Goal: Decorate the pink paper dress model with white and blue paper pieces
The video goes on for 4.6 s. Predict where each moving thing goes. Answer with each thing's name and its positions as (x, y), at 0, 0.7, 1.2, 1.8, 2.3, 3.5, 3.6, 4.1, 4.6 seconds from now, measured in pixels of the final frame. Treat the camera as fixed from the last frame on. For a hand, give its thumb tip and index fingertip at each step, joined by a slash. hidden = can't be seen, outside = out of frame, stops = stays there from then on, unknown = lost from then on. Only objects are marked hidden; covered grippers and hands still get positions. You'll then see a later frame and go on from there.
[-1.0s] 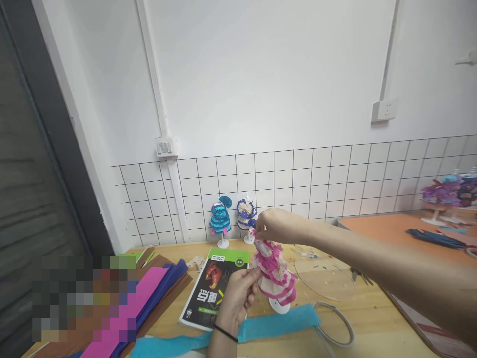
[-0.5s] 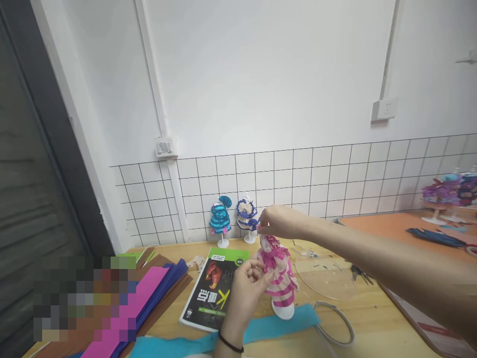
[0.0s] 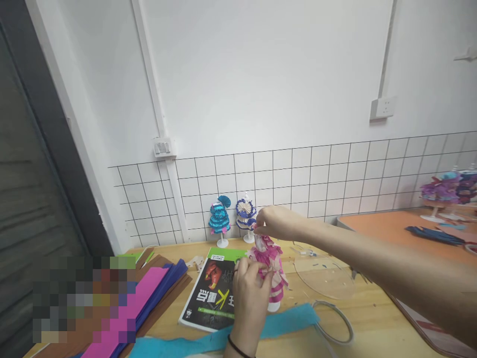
pink and white paper dress model: (271, 272) (275, 271) (277, 272) (277, 270) (274, 260) (276, 262) stops
small pink and white paper bow: (264, 270) hidden hidden (258, 280) (243, 262) (242, 281) (242, 283) (244, 291) (241, 292)
left hand: (271, 273)/(270, 273) (267, 274)/(269, 283) (266, 275)/(269, 282) (258, 272)/(262, 278) (245, 260)/(237, 260) (236, 283)/(242, 285) (236, 285)/(243, 289) (232, 291)/(241, 285) (229, 272)/(232, 269)
right hand: (258, 230)/(264, 233) (263, 226)/(268, 230) (268, 226)/(274, 229) (272, 223)/(278, 227) (270, 221)/(276, 224) (272, 219)/(281, 224) stops

